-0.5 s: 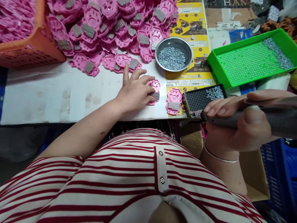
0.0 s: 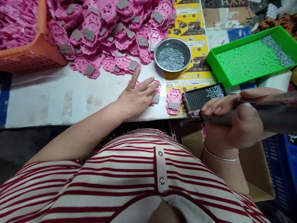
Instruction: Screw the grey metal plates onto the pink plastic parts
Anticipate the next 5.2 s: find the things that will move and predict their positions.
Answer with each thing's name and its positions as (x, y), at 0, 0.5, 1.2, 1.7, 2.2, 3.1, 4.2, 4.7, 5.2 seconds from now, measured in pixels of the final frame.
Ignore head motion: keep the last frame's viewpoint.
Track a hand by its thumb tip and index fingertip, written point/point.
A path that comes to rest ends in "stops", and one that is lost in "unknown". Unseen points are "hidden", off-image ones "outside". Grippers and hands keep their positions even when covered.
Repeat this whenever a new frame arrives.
grey electric screwdriver: (251, 116) (252, 115) (252, 115) (255, 116) (279, 116) (266, 109) (296, 85) (274, 94) (250, 94)
pink plastic part with metal plate: (155, 93) (160, 88) (161, 91) (161, 91) (163, 93) stops
left hand: (152, 95)/(158, 95) (159, 89)/(162, 90) (160, 91)/(163, 87) (157, 92)/(161, 93) (157, 95)/(159, 95) (160, 96)/(164, 93) (160, 102)/(161, 97) stops
right hand: (241, 101)/(233, 104) (242, 102)/(250, 93) (238, 102)/(242, 92) (239, 105)/(247, 94) (288, 92)/(296, 87) (286, 90)/(295, 84) (267, 74)/(272, 65) outside/(296, 70) (246, 79)/(251, 64)

